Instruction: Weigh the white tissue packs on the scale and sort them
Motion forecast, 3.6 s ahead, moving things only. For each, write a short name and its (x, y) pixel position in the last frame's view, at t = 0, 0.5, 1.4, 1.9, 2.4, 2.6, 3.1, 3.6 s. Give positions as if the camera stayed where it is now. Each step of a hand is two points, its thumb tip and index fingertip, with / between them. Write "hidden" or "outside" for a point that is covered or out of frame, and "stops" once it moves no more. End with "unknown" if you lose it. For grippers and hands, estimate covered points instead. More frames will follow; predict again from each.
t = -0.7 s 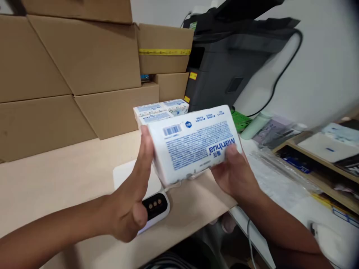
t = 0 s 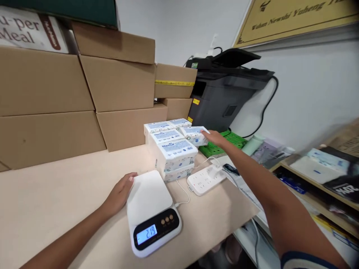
white Manhua tissue pack: (177, 154) (177, 154) (177, 154) (177, 154) (182, 156) (184, 170) (152, 191) (153, 191)
left hand: (134, 175)/(138, 175) (134, 176)/(139, 178) (170, 155)/(155, 145) (155, 144)/(144, 144) unknown
right hand: (198, 131)/(201, 137) (199, 134)/(201, 132) (199, 158)/(202, 148) (207, 155)/(203, 146) (207, 171)/(198, 148) (199, 216)/(201, 168) (180, 209)/(179, 174) (173, 201)/(175, 174)

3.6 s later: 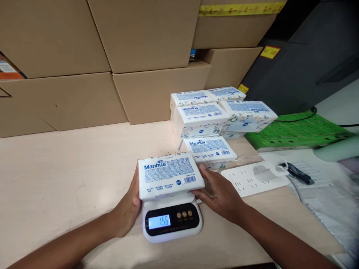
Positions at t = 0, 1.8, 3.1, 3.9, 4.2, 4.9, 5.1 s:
white Manhua tissue pack: (169, 176) (172, 177) (146, 169) (87, 139) (81, 141) stops
left hand: (138, 193)/(149, 160) (129, 198)/(133, 161) (105, 238)/(99, 164) (41, 162)/(31, 159) (43, 163)/(37, 159) (49, 165)/(39, 161) (50, 165)/(40, 160)
right hand: (193, 192)/(202, 165) (217, 220)/(234, 174) (170, 198)/(176, 146) (91, 147)/(86, 141) (85, 153)/(82, 145) unknown

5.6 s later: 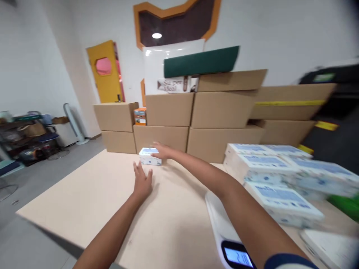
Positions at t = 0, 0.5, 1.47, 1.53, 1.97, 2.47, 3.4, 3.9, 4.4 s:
white Manhua tissue pack: (283, 203) (283, 203) (283, 203) (283, 203) (283, 203) (283, 203) (247, 193) (230, 198) (235, 201)
left hand: (150, 169)/(140, 162) (170, 172)/(163, 160) (254, 174)/(246, 174) (255, 173)/(248, 175) (248, 165)/(249, 174) (248, 169)/(253, 176) unknown
right hand: (151, 157)/(149, 149) (292, 181)/(270, 152) (324, 185)/(330, 177) (314, 184)/(319, 178) (320, 184)/(319, 181) (313, 183)/(322, 180) (292, 220)/(294, 182) (273, 237)/(276, 197) (271, 241)/(264, 200)

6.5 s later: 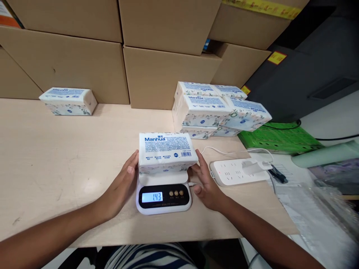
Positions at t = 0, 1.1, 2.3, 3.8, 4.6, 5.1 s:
white Manhua tissue pack: (167, 152) (161, 157) (156, 162) (167, 155) (167, 158) (167, 158)
left hand: (133, 165)/(144, 150) (136, 177)/(137, 155) (147, 182)/(143, 152) unknown
right hand: (193, 188)/(196, 147) (200, 167)/(192, 153) (207, 167)/(195, 166) (206, 165)/(193, 152) (241, 162)/(237, 143) (233, 162)/(226, 146)

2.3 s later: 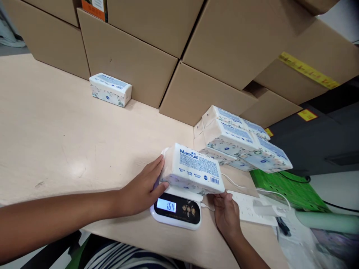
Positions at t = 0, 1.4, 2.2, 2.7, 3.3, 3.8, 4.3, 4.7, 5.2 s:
white Manhua tissue pack: (194, 170) (202, 167) (201, 170) (201, 170) (201, 170) (201, 170) (191, 163) hidden (97, 73)
right hand: (226, 191)/(209, 186) (228, 189)/(212, 172) (269, 198)/(262, 179) (260, 196)/(250, 177) (258, 196)/(249, 177) (264, 197)/(252, 177) (232, 198)/(219, 148) unknown

